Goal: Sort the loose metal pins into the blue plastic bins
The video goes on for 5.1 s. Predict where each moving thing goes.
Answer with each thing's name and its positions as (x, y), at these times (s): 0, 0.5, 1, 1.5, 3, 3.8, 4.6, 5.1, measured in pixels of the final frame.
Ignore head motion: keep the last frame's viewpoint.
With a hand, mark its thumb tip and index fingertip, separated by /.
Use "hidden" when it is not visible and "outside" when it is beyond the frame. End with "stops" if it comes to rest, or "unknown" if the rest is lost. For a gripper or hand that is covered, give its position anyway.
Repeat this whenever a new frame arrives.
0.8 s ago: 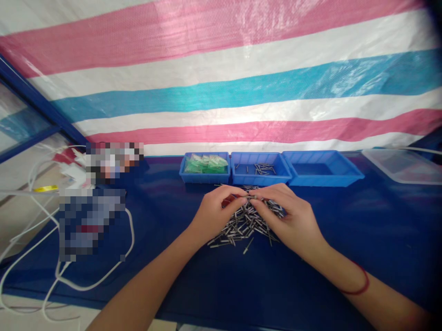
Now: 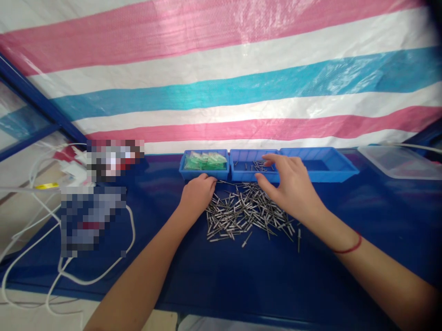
small metal pin: hidden (233, 188) (247, 193) (248, 192) hidden hidden hidden hidden
left hand: (216, 183)/(216, 183) (230, 189)/(229, 192) (249, 197)/(248, 197) (250, 198)/(245, 197) (230, 198)/(230, 200) (251, 236)/(240, 208) (243, 227)/(237, 227) (244, 229)/(239, 226)
right hand: (259, 176)/(260, 158) (251, 195)/(248, 191) (251, 196)/(250, 196) (256, 195)/(246, 192) (265, 186)/(263, 189) (262, 198)/(259, 198) (272, 192)/(268, 196) (258, 188)/(256, 190)

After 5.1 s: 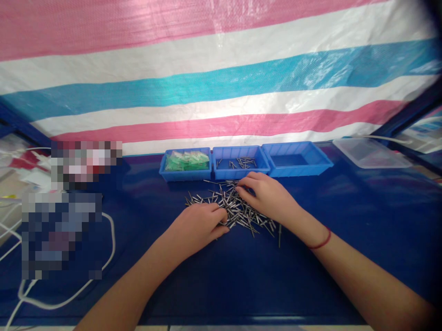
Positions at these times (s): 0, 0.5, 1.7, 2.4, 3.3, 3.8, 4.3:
small metal pin: hidden hidden (230, 200) (227, 190) hidden hidden hidden
left hand: (228, 231)/(223, 227) (230, 209)/(226, 202) (237, 207)/(233, 208) (224, 196)/(221, 191) (189, 202)/(196, 203) (227, 218)/(230, 220) (237, 220)/(233, 220)
right hand: (241, 188)/(240, 189) (239, 186)/(239, 189) (232, 200)/(232, 201) (236, 191)/(232, 196) (244, 186)/(240, 187) (240, 193)/(236, 196) (237, 197)/(235, 201)

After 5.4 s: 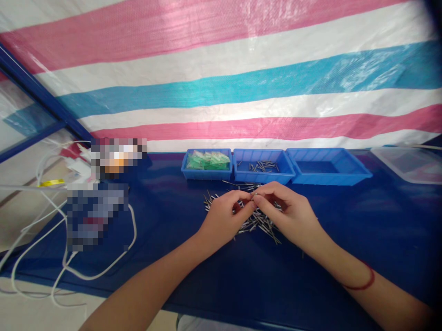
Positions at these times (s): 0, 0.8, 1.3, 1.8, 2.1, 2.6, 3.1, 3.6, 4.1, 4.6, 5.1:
small metal pin: (252, 198) (253, 196) (266, 158) hidden hidden hidden hidden hidden hidden hidden hidden
small metal pin: hidden hidden hidden hidden hidden hidden (252, 195) (253, 199) (251, 200) (252, 197) (266, 151)
left hand: (256, 203)/(255, 204) (252, 202)/(248, 201) (242, 199)/(242, 191) (218, 194)/(217, 198) (241, 220)/(240, 223) (249, 213)/(243, 213) (249, 199)/(249, 200) (256, 204)/(254, 205) (258, 208)/(255, 204) (251, 200)/(245, 200) (247, 202)/(247, 195)
right hand: (257, 199)/(255, 200) (261, 200)/(253, 198) (271, 164)/(267, 169) (277, 185)/(277, 193) (269, 191)/(269, 199) (264, 198)/(266, 207) (256, 201)/(254, 202) (257, 202)/(256, 201) (256, 204)/(249, 200) (257, 201)/(248, 199) (270, 156)/(267, 158)

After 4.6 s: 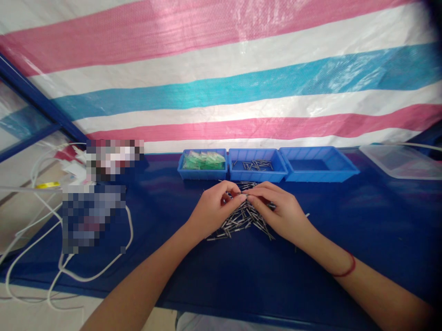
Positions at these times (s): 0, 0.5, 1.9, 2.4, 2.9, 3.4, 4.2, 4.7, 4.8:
small metal pin: (247, 195) (259, 150) hidden hidden hidden hidden hidden hidden hidden
left hand: (245, 198)/(239, 198) (241, 200)/(242, 194) (208, 196)/(213, 195) (211, 201)/(216, 200) (243, 196)/(246, 188) (243, 200)/(244, 194) (240, 201)/(244, 196) (239, 194)/(239, 183) (240, 193)/(241, 188)
right hand: (251, 199)/(243, 197) (263, 155)/(261, 157) (253, 200)/(250, 192) (254, 189)/(250, 188) (253, 186)/(250, 188) (249, 188)/(247, 189) (252, 191)/(249, 193) (250, 191)/(242, 191) (251, 194)/(241, 193)

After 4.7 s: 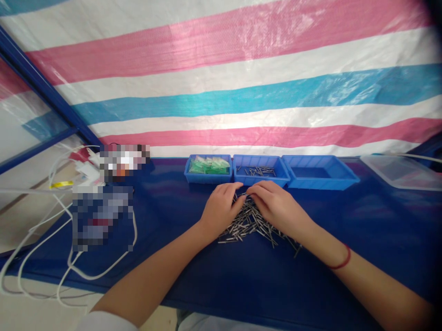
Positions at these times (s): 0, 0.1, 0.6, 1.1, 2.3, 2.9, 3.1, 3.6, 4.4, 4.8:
small metal pin: (245, 194) (245, 194) (246, 194) (252, 198) (256, 175) hidden hidden hidden hidden hidden
left hand: (244, 198)/(244, 187) (245, 197)/(245, 192) (244, 197)/(242, 200) (256, 204)/(253, 205) (246, 194)/(246, 191) (256, 208)/(258, 203) (258, 209)/(255, 208) (248, 197)/(249, 197) (248, 194)/(247, 191) (252, 198)/(254, 197)
right hand: (254, 196)/(246, 195) (255, 198)/(245, 197) (254, 203)/(249, 201) (256, 195)/(256, 199) (262, 178)/(255, 182) (266, 185)/(262, 194) (264, 188)/(258, 195) (253, 197)/(251, 208) (255, 194)/(252, 192) (257, 197)/(253, 192)

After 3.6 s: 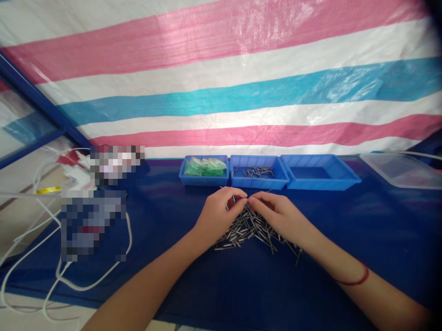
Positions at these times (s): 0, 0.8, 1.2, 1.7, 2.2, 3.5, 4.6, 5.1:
small metal pin: (248, 198) (249, 194) (250, 197) (249, 185) hidden hidden hidden hidden
left hand: (245, 202)/(247, 201) (245, 198)/(245, 194) (249, 202)/(251, 201) (238, 193)/(238, 181) (231, 193)/(235, 188) (256, 200)/(256, 202) (256, 190)/(261, 187) (260, 204)/(261, 202)
right hand: (250, 201)/(249, 212) (253, 198)/(250, 196) (254, 202)/(250, 196) (254, 191)/(253, 189) (270, 176)/(265, 168) (269, 195)/(262, 197) (261, 203)/(257, 203) (264, 202)/(264, 202)

